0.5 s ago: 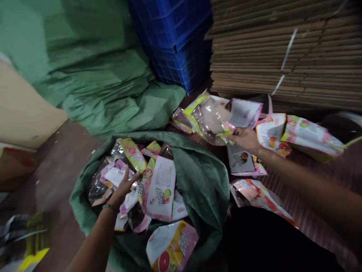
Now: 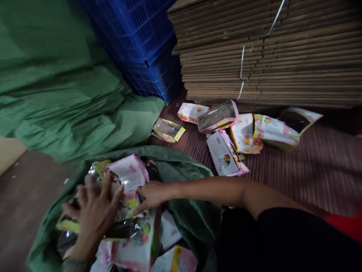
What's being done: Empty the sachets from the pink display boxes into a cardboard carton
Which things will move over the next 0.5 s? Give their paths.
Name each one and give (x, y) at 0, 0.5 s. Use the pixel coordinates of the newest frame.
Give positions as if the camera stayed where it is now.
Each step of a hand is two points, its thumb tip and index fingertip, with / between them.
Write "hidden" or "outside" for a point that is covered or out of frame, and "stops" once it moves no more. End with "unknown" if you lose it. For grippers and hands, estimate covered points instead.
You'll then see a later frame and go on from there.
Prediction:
bunch of green and pink foil pouches: (120, 185) (138, 189)
right hand: (133, 220)/(144, 204) (168, 140)/(169, 133)

